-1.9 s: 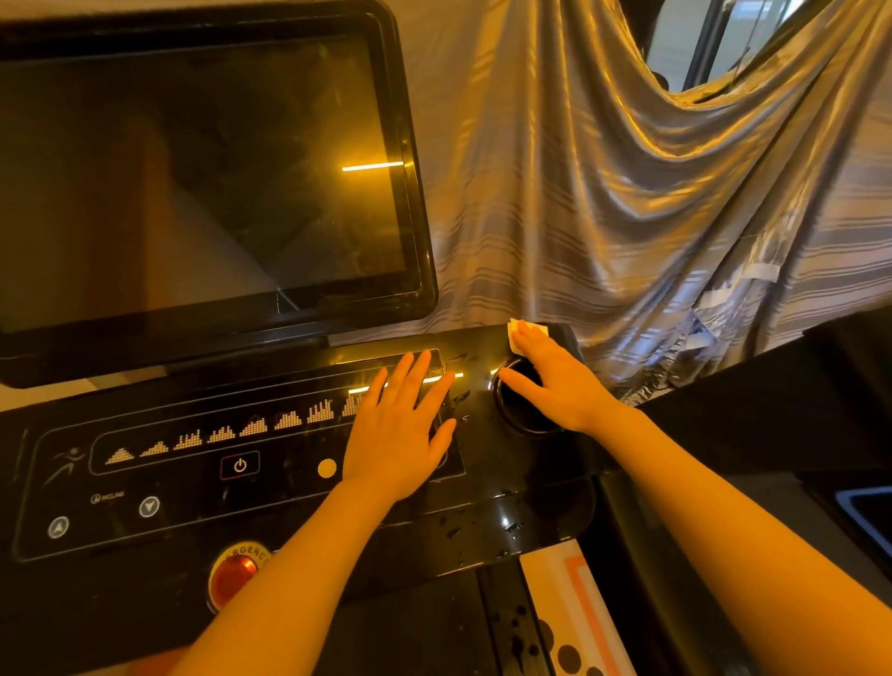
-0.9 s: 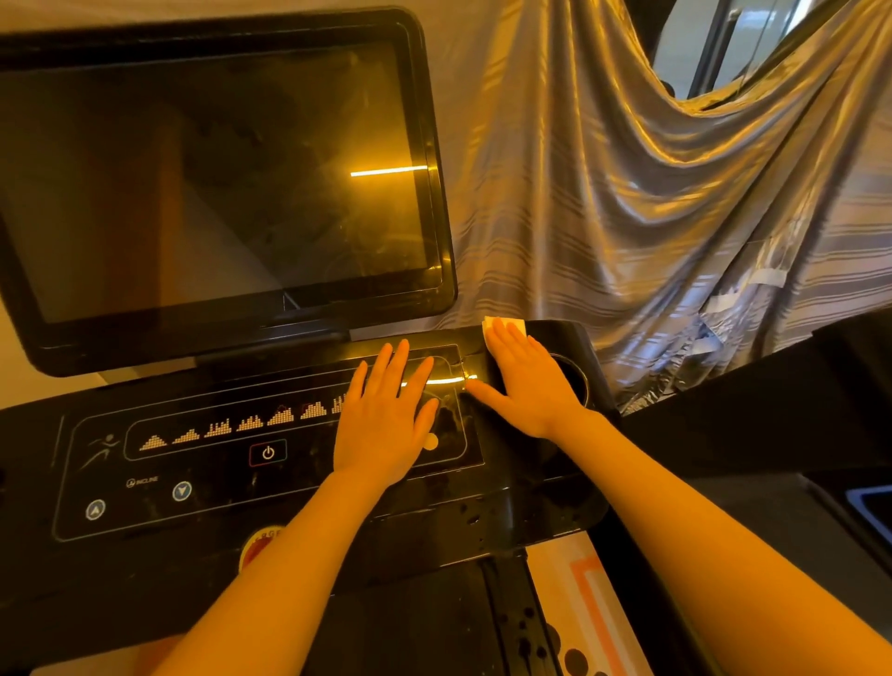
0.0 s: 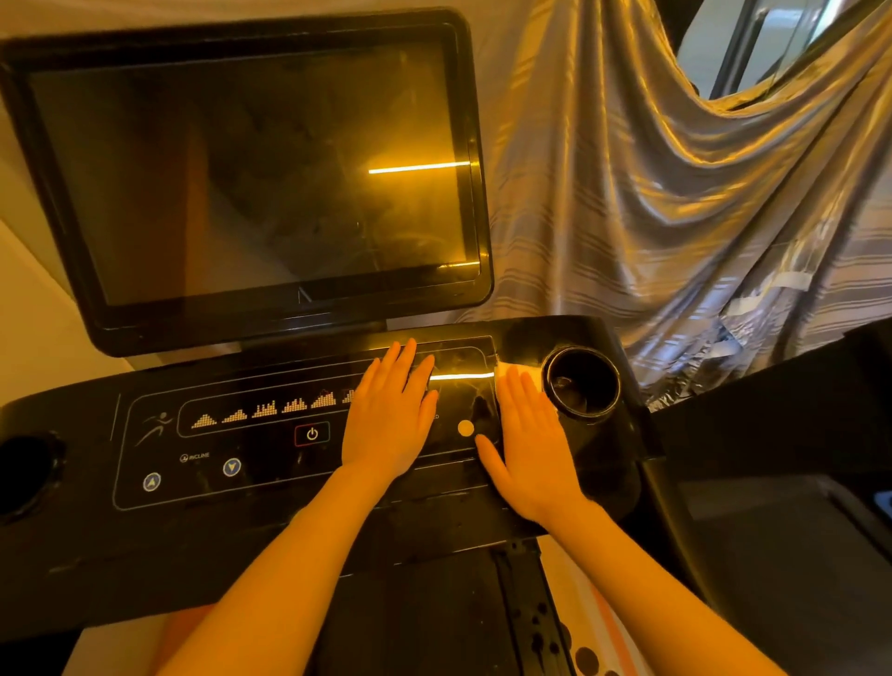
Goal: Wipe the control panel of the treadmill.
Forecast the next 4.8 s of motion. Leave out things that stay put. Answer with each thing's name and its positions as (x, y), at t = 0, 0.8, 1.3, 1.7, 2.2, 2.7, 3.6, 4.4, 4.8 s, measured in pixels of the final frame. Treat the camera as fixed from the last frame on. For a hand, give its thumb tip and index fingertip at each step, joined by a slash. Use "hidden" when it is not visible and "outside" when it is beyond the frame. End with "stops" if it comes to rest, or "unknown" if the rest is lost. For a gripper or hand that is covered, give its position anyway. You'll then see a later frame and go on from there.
folded white cleaning wipe: (517, 382) (508, 362) (498, 375) (491, 345) (477, 338) (467, 355) (448, 363) (420, 379) (412, 357)
left hand: (428, 394)/(421, 363) (429, 393)/(422, 359) (428, 391)/(423, 355) (393, 401)/(391, 360) (392, 396)/(390, 355) (393, 399)/(389, 359) (374, 404)/(374, 362) (372, 404)/(373, 364) (350, 412)/(350, 367)
right hand: (475, 429)/(500, 369) (463, 403)/(492, 345) (460, 419)/(484, 359) (448, 388)/(476, 332) (432, 376)/(464, 321) (426, 398)/(454, 338) (406, 412)/(435, 347) (381, 435)/(410, 363) (373, 411)/(400, 344)

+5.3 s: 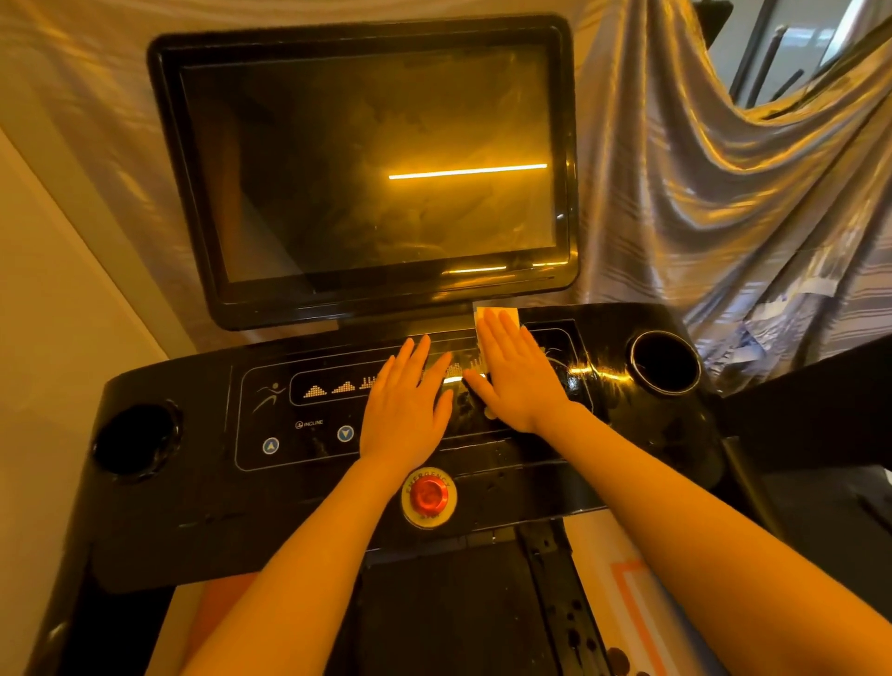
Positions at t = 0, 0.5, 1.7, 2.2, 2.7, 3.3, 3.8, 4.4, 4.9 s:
folded white cleaning wipe: (496, 325) (492, 363) (458, 368) (446, 366) (439, 338) (453, 406) (538, 402) (569, 415) (584, 408)
left hand: (448, 388)/(444, 350) (441, 385)/(436, 347) (412, 397)/(405, 360) (389, 398)/(383, 361) (389, 397)/(383, 359) (387, 397)/(381, 359) (387, 398)/(380, 362) (393, 454)/(385, 415) (390, 453)/(380, 418)
right hand: (464, 368)/(481, 315) (464, 409)/(475, 348) (430, 419)/(441, 358) (416, 418)/(430, 357) (405, 384)/(424, 330) (443, 447)/(444, 398) (513, 436)/(523, 388) (551, 448)/(557, 398) (564, 444)/(571, 393)

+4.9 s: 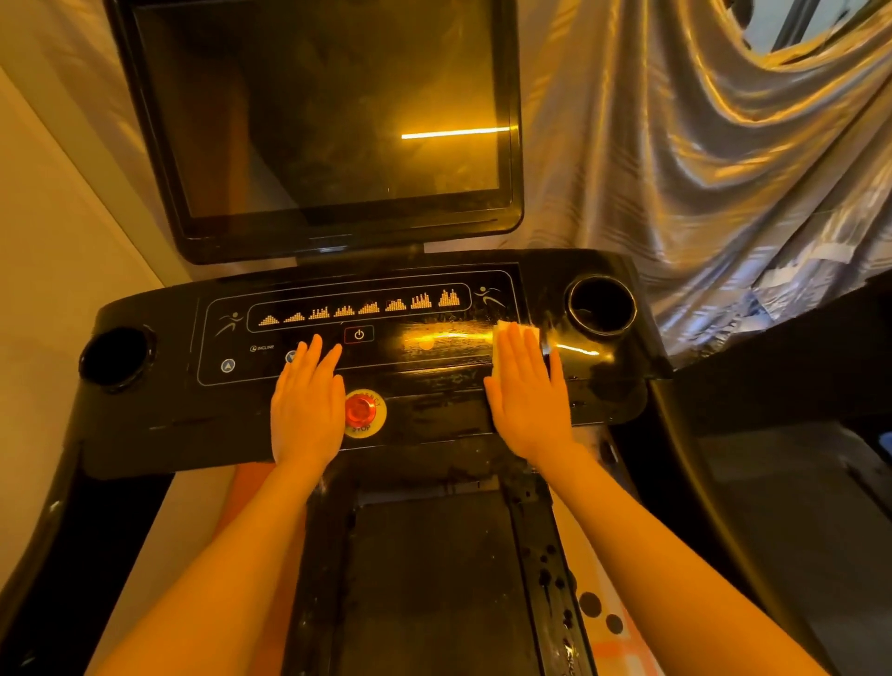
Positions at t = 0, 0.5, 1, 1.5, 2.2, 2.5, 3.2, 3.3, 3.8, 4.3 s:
folded white cleaning wipe: (513, 343) (545, 339) (588, 358) (537, 380) (614, 391) (592, 393) (631, 388) (620, 388) (497, 389) (416, 396)
left hand: (334, 376)/(328, 347) (332, 376)/(326, 347) (333, 372)/(330, 344) (379, 374)/(369, 345) (381, 377)/(369, 347) (382, 375)/(369, 348) (382, 377)/(369, 349) (382, 375)/(369, 348) (365, 378)/(362, 352) (331, 390)/(322, 362)
right hand: (489, 373)/(505, 330) (509, 361)/(538, 321) (549, 376)/(588, 340) (507, 409)/(536, 363) (578, 413)/(613, 374) (550, 417)/(588, 373) (590, 403)/(620, 373) (571, 407)/(606, 372) (452, 444)/(487, 381) (363, 448)/(402, 385)

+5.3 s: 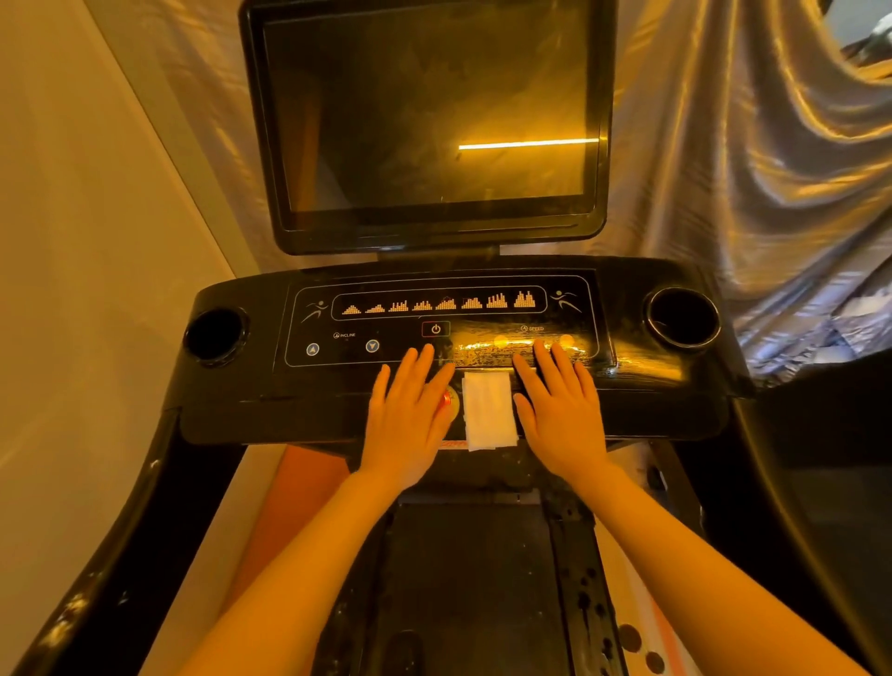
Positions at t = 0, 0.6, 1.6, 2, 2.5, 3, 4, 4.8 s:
folded white cleaning wipe: (489, 410) (492, 392) (445, 293) (433, 343) (430, 320) (416, 293) (384, 351) (370, 313)
left hand: (448, 401)/(444, 366) (494, 419)/(480, 363) (445, 311)/(441, 259) (433, 364)/(439, 313) (426, 352)/(432, 293) (421, 314)/(415, 263) (387, 378)/(381, 327) (379, 335)/(359, 278)
right hand: (518, 391)/(522, 360) (518, 390)/(522, 358) (472, 322)/(483, 296) (471, 321)/(482, 294) (464, 325)/(482, 294) (465, 324)/(482, 293) (434, 319)/(443, 288) (420, 312)/(442, 288)

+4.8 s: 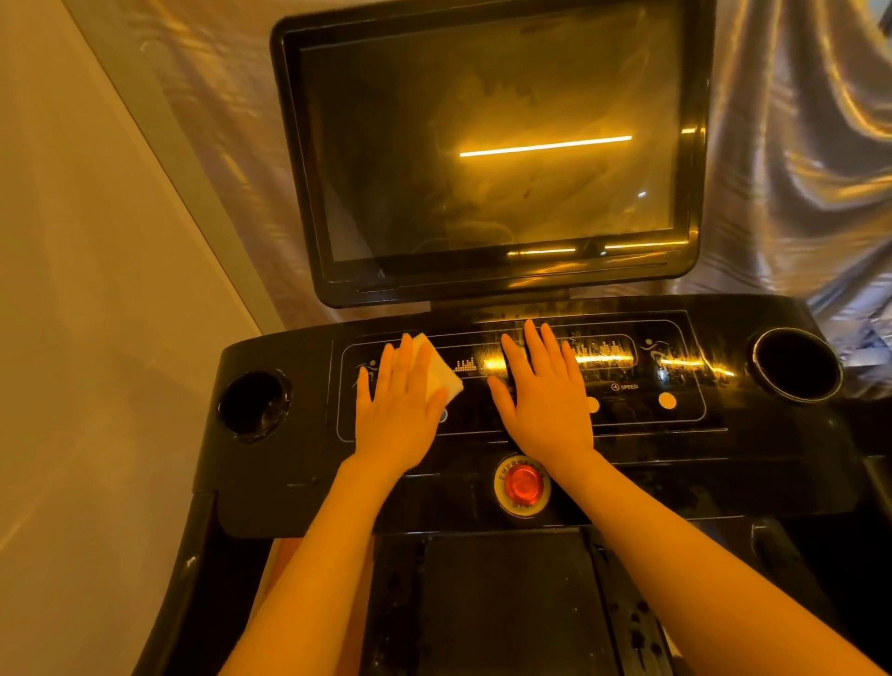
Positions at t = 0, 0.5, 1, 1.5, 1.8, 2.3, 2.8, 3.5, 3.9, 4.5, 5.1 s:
folded white cleaning wipe: (429, 372) (422, 423) (399, 369) (386, 359) (385, 402) (403, 386) (424, 345) (358, 386) (346, 370) (442, 453) (475, 500)
left hand: (439, 395)/(416, 333) (434, 455)/(410, 394) (411, 384)/(379, 335) (396, 371)/(360, 329) (395, 412)/(361, 367) (416, 405)/(394, 342) (438, 367)/(428, 308) (372, 398)/(343, 351) (361, 376)/(331, 337) (459, 474)/(436, 409) (486, 529)/(473, 461)
right hand: (493, 373)/(509, 338) (492, 374)/(509, 339) (492, 376)/(507, 340) (490, 377)/(506, 339) (491, 376)/(507, 339) (491, 376)/(505, 338) (491, 377)/(506, 340) (491, 377)/(506, 338) (491, 377)/(507, 338) (501, 385)/(508, 347) (546, 434)/(548, 398)

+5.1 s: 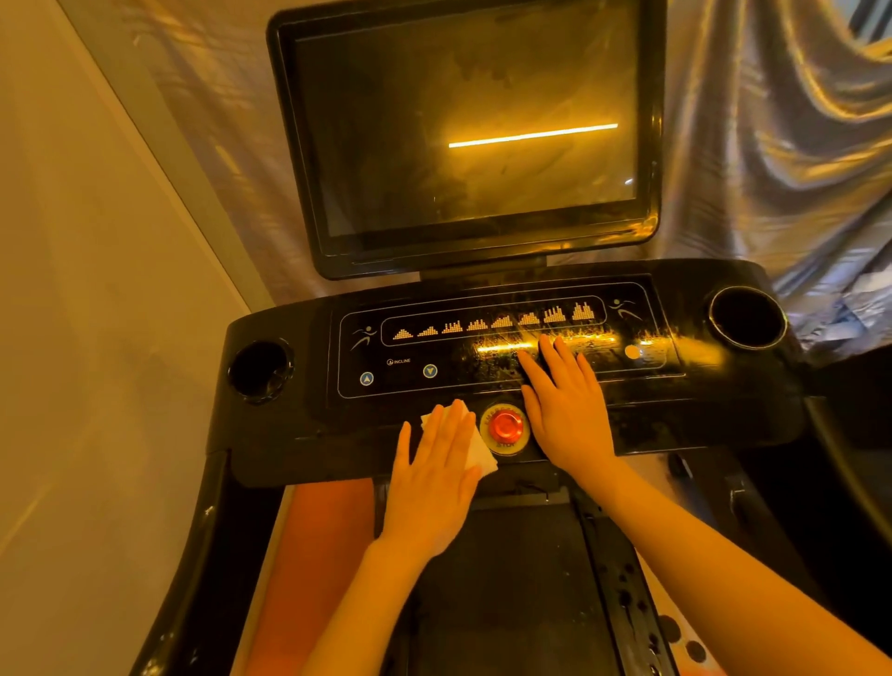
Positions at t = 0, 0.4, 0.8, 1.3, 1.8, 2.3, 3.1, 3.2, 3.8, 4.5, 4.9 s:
folded white cleaning wipe: (464, 445) (416, 449) (417, 450) (440, 446) (387, 442) (335, 451) (315, 389) (319, 368) (307, 323) (276, 319) (277, 331)
left hand: (474, 469)/(461, 411) (431, 465)/(408, 425) (429, 475)/(409, 419) (447, 467)/(443, 416) (402, 448)/(377, 400) (351, 456)/(314, 413) (330, 394)/(310, 350) (332, 372)/(312, 329) (327, 336)/(308, 295) (296, 326)/(273, 297) (283, 333)/(277, 312)
right hand: (526, 384)/(528, 355) (526, 384)/(529, 353) (529, 385)/(530, 356) (528, 386)/(530, 354) (459, 383)/(459, 355) (364, 380)/(365, 343) (363, 363)/(369, 333) (359, 356)/(364, 325) (347, 346)/(358, 313) stops

